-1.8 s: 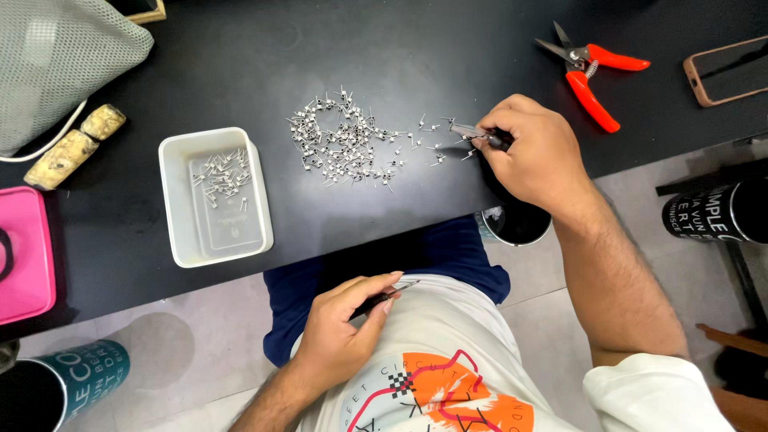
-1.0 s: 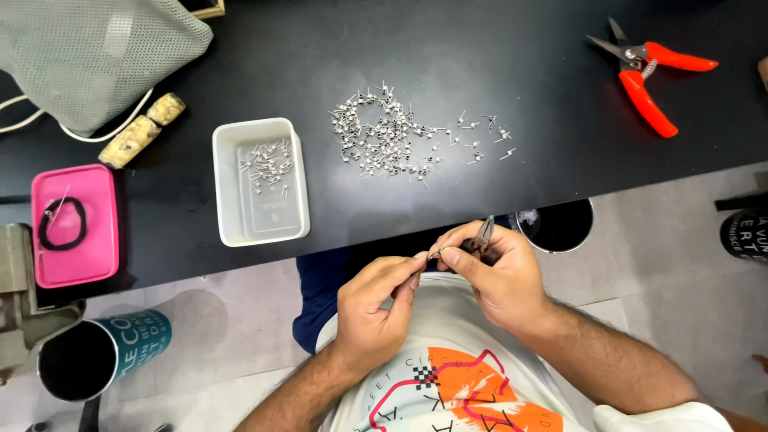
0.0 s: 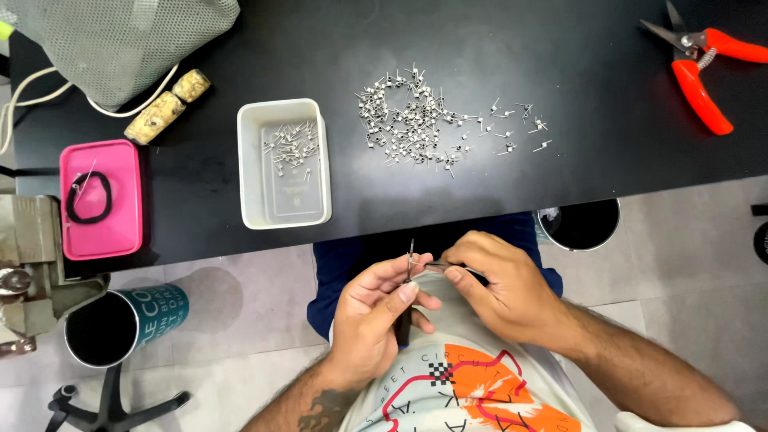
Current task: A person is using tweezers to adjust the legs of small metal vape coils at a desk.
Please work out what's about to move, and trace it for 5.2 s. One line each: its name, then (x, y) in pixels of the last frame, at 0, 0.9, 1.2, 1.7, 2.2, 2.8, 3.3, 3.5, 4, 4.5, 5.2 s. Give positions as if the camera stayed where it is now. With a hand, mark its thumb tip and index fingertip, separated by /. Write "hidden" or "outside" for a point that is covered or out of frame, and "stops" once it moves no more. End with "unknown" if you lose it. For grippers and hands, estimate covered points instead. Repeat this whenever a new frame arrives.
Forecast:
black-handled needle-nose pliers: (462, 270) (458, 280) (449, 306) (478, 261) (474, 264) (470, 266) (458, 269) (458, 272) (447, 283) (463, 284) (463, 317)
thin black-handled coil rod: (407, 292) (398, 286) (405, 338) (410, 287) (407, 294) (401, 302) (402, 296) (401, 283) (391, 289) (424, 318) (411, 343)
small metal vape coil: (412, 262) (410, 274) (419, 326) (429, 265) (436, 272) (413, 267) (412, 261) (412, 263) (399, 274) (425, 303) (427, 346)
left hand: (413, 289)/(416, 260) (403, 264)/(399, 308) (413, 320)/(387, 359) (421, 298)/(428, 268) (420, 300)/(434, 277) (411, 307)/(411, 269) (407, 295)/(415, 262) (406, 292)/(408, 266) (393, 259)/(390, 306) (430, 312)/(418, 294) (424, 353)/(415, 344)
right hand: (450, 268)/(443, 269) (441, 283)/(455, 283) (439, 322)/(435, 303) (450, 268)/(439, 258) (446, 263)/(436, 270) (455, 280)/(451, 266) (441, 268)/(442, 262) (441, 274)/(448, 271) (431, 285)/(440, 285) (458, 294)/(463, 276) (455, 336)/(463, 311)

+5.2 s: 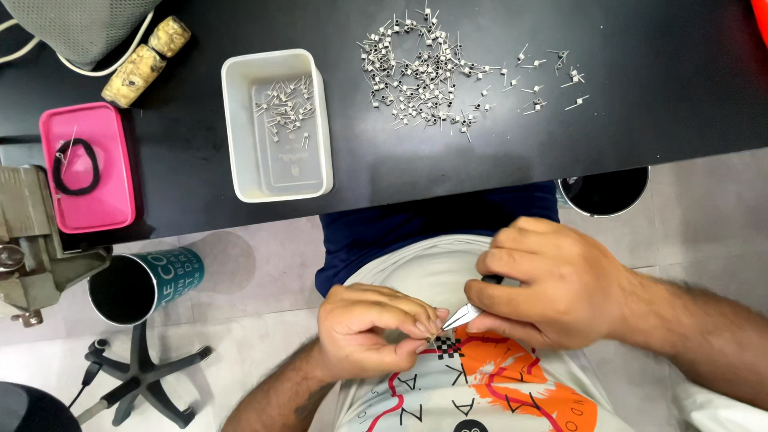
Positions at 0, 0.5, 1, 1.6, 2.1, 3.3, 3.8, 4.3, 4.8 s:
thin black-handled coil rod: (420, 330) (435, 325) (435, 325) (434, 325) (434, 316) (427, 313) stops
small metal vape coil: (437, 335) (445, 351) (447, 332) (445, 334) (445, 338) (437, 334) stops
left hand: (434, 341)/(424, 331) (444, 360)/(437, 348) (441, 337)/(433, 337) (433, 328)/(435, 327) (438, 341)/(437, 333) (434, 337)/(428, 332) (437, 341)/(431, 336) (439, 335)/(433, 327) (440, 333)/(434, 330)
right hand: (469, 326)/(478, 297) (471, 339)/(472, 303) (486, 317)/(485, 290) (476, 330)/(484, 298) (474, 331)/(475, 298) (458, 326)/(466, 300) (460, 328)/(475, 296) (467, 326)/(477, 288) (462, 331)/(478, 292)

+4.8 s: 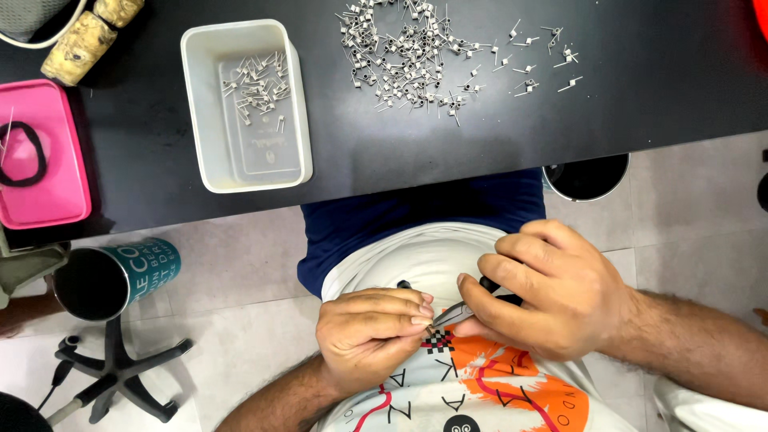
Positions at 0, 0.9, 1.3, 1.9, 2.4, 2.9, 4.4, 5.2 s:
black-handled needle-nose pliers: (472, 306) (469, 298) (493, 247) (472, 215) (468, 228) (462, 217) (504, 229) (593, 78)
thin black-handled coil rod: (415, 306) (414, 303) (415, 247) (402, 232) (405, 245) (407, 231) (304, 228) (336, 217)
small metal vape coil: (430, 329) (427, 323) (430, 244) (419, 204) (426, 220) (418, 208) (336, 213) hidden
small metal vape coil: (571, 83) (571, 83) (571, 83) (571, 83) (571, 83) (571, 83) (571, 83) (507, 163)
left hand: (429, 327)/(423, 325) (425, 321)/(418, 318) (423, 258)/(419, 248) (413, 236)/(413, 203) (418, 249)/(424, 224) (415, 236)/(413, 202) (315, 244)/(345, 214) (370, 215)/(386, 186)
right hand: (453, 326)/(469, 286) (446, 316)/(463, 277) (456, 252)/(458, 240) (455, 215)/(459, 200) (450, 236)/(471, 207) (449, 221)/(456, 198) (499, 248)/(470, 232) (574, 76)/(582, 76)

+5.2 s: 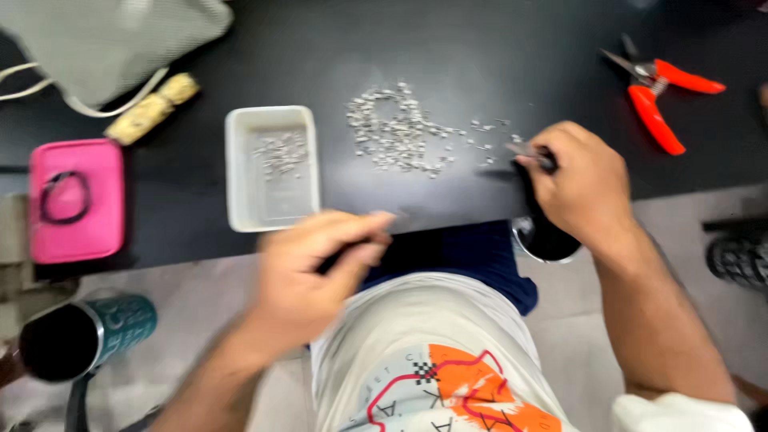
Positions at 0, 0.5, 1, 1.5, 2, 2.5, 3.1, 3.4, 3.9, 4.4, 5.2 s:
black-handled needle-nose pliers: (539, 156) (511, 242) (462, 259) (447, 268) (440, 280) (436, 304) (456, 267) (473, 260) (459, 271) (447, 268) (444, 279)
thin black-handled coil rod: (352, 246) (415, 277) (392, 299) (396, 293) (386, 289) (398, 340) (409, 295) (412, 293) (398, 301) (398, 293) (401, 300)
small metal vape coil: (478, 216) (451, 252) (402, 263) (404, 262) (399, 274) (408, 323) (425, 272) (430, 275) (404, 270) (406, 261) (405, 284)
left hand: (378, 245)/(391, 224) (430, 278)/(442, 257) (405, 299)/(406, 264) (401, 290)/(406, 261) (388, 264)/(396, 307) (402, 319)/(379, 356) (420, 304)/(432, 281) (414, 305)/(428, 282) (404, 306)/(402, 270) (402, 296)/(405, 265) (405, 291)/(407, 294)
right hand: (526, 154)/(531, 155) (462, 250)/(474, 246) (456, 263)/(447, 268) (439, 269)/(429, 264) (429, 280)/(436, 284) (432, 318)/(423, 304) (429, 271)/(425, 270) (443, 259)/(437, 265) (447, 274)/(439, 268) (435, 270)/(434, 263) (436, 284)/(440, 276)

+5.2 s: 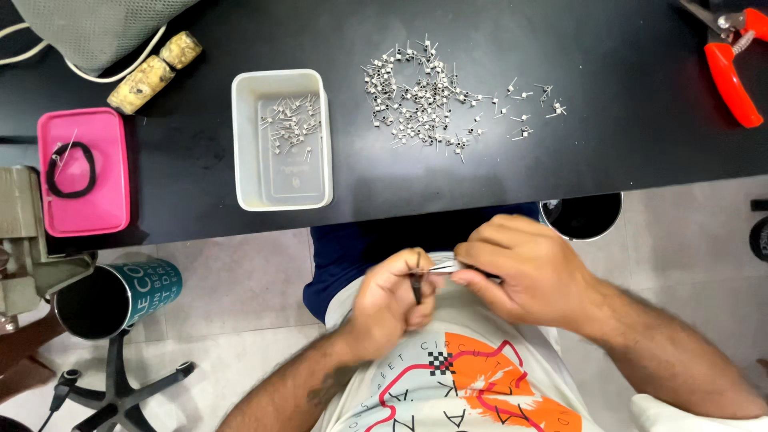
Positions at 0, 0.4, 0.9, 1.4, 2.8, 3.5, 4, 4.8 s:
black-handled needle-nose pliers: (464, 268) (478, 279) (485, 304) (484, 314) (497, 311) (489, 305) (482, 317) (487, 313)
thin black-handled coil rod: (416, 284) (438, 312) (431, 326) (441, 327) (436, 323) stops
small metal vape coil: (421, 271) (439, 298) (445, 332) (449, 342) (449, 337) (446, 333) (446, 340) (450, 338)
left hand: (421, 275)/(423, 279) (437, 308)/(435, 299) (442, 338)/(433, 330) (443, 351)/(438, 342) (439, 340)/(429, 294) (441, 335)/(442, 324) (446, 343)/(439, 337) (445, 340)/(445, 331)
right hand: (455, 274)/(460, 263) (473, 295)/(473, 270) (479, 323)/(484, 298) (478, 334)/(477, 299) (492, 327)/(489, 301) (482, 323)/(481, 295) (469, 335)/(476, 303) (475, 331)/(482, 297)

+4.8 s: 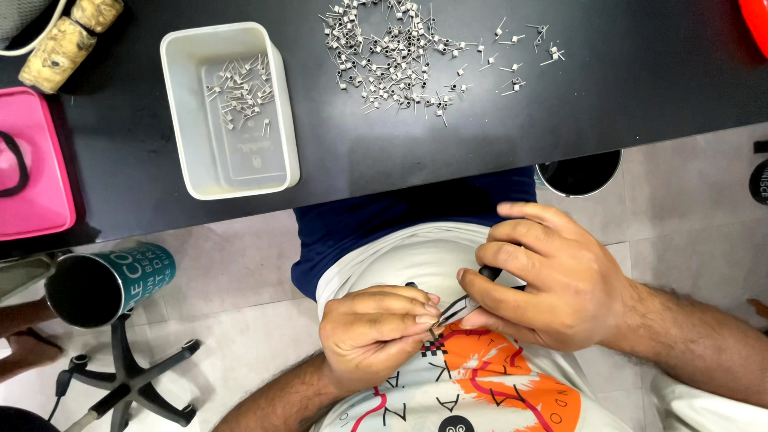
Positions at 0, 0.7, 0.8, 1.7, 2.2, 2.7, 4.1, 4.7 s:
black-handled needle-nose pliers: (474, 300) (476, 305) (476, 304) (472, 296) (508, 250) (472, 215) (464, 216) (467, 243)
thin black-handled coil rod: (420, 307) (418, 305) (417, 304) (418, 300) (428, 257) (407, 223) (413, 221) (394, 240)
small metal vape coil: (434, 329) (436, 329) (435, 327) (431, 321) (466, 254) (423, 203) (420, 204) (410, 236)
left hand: (430, 329)/(429, 320) (430, 328)/(431, 321) (433, 323)/(428, 320) (428, 321)/(425, 318) (461, 267)/(461, 249) (416, 234)/(417, 198) (422, 232)/(419, 201) (392, 256)/(409, 220)
right hand: (461, 321)/(468, 283) (463, 324)/(471, 285) (457, 322)/(473, 287) (453, 315)/(466, 277) (459, 254)/(463, 250) (454, 214)/(458, 197) (450, 221)/(460, 196) (430, 252)/(423, 241)

